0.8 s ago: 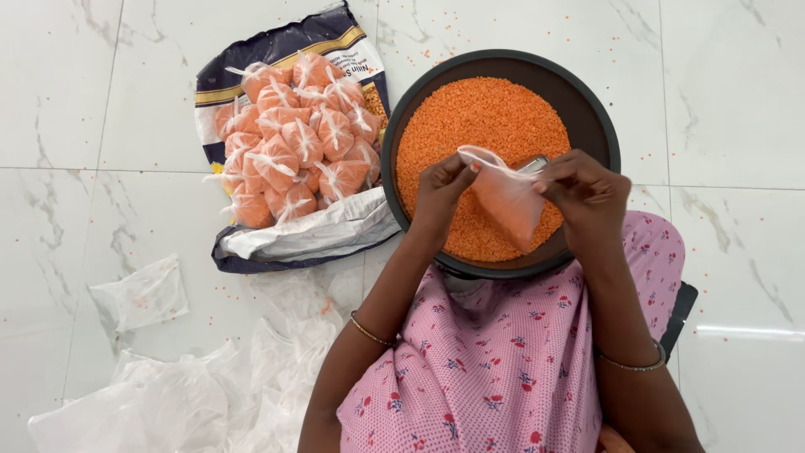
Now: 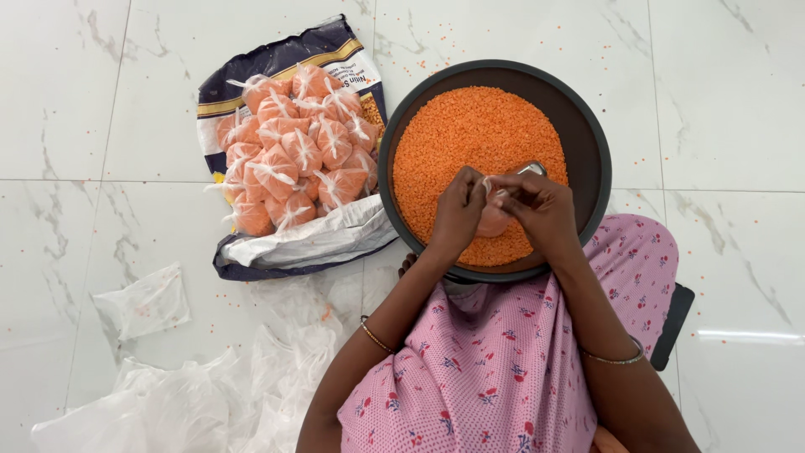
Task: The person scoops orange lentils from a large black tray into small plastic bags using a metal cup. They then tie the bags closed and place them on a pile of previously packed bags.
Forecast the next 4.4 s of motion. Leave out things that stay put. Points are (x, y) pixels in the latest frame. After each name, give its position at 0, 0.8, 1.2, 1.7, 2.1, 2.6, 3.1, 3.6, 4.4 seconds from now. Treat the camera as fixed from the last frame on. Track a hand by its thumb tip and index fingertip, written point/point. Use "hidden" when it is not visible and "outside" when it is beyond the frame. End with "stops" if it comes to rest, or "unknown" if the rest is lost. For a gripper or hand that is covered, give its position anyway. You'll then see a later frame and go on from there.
small plastic bag filled with lentils: (493, 214) (494, 207) (494, 218) (494, 218) (494, 212) (493, 212) (498, 218) (492, 219) (501, 195)
left hand: (484, 182)/(482, 191) (481, 186)/(487, 191) (490, 202)/(492, 194) (494, 200)/(492, 200) (489, 195)/(492, 193) (499, 212)/(497, 210) (491, 205)/(491, 201) (496, 211)/(494, 209) (495, 224)/(501, 218)
right hand: (496, 200)/(494, 182) (512, 186)/(513, 185) (500, 194)/(501, 187) (500, 197)/(499, 186) (503, 192)/(512, 192) (498, 206)/(497, 188) (499, 208)/(501, 199) (502, 202)/(501, 201) (527, 164)/(537, 175)

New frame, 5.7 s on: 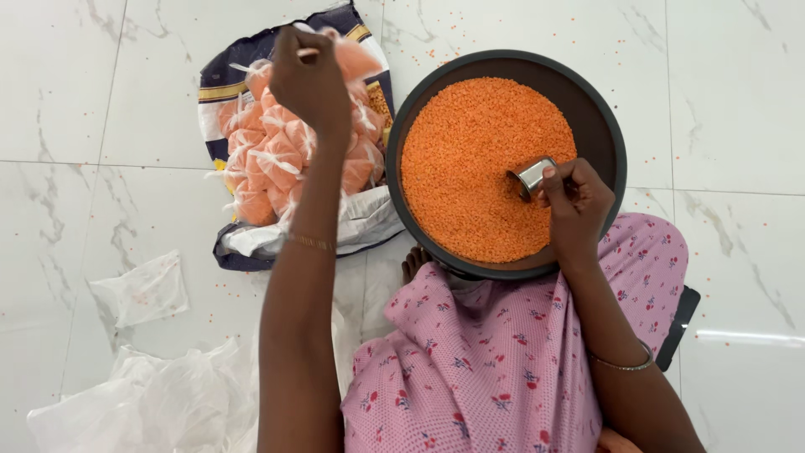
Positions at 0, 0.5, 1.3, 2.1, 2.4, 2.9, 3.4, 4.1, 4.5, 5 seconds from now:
small plastic bag filled with lentils: (351, 58) (310, 94) stops
empty clear plastic bag: hidden hidden (167, 382) (501, 142) (516, 148) (521, 159) (504, 160) (509, 187) (489, 163) (468, 151)
small metal cup: (532, 177) (532, 176) (537, 179) hidden hidden hidden (549, 173) (537, 179) (530, 181) (495, 220)
left hand: (317, 24)/(315, 45) (273, 187)/(270, 182) (186, 355)/(179, 365) (454, 134)/(452, 138) (461, 151)/(451, 158) (516, 197)/(514, 182) (491, 198)/(484, 176) (486, 194)/(488, 178) (465, 186)/(466, 159) (459, 191)/(464, 155)
right hand: (548, 165)/(548, 185) (544, 165)/(545, 187) (537, 171)/(536, 192) (537, 200)/(527, 170) (556, 168)/(547, 166) (535, 177)/(528, 185) (521, 186)/(518, 197) (528, 181)/(538, 166) (511, 203)/(541, 155) (491, 236)/(484, 209)

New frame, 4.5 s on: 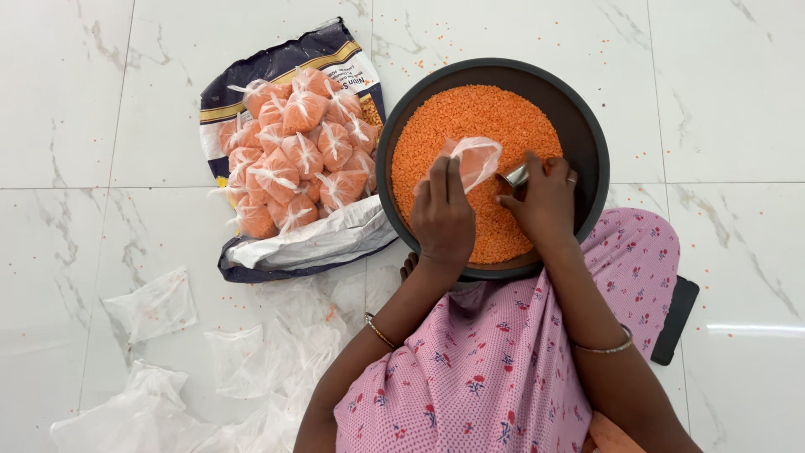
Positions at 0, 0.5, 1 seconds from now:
empty clear plastic bag: (472, 161) (450, 151) (436, 119)
small metal cup: (517, 177) (488, 217) (466, 209)
left hand: (451, 184)/(449, 159) (445, 189)/(446, 155) (415, 139)/(413, 112)
right hand: (501, 199)/(526, 152) (485, 232)/(478, 207) (485, 210)/(477, 193)

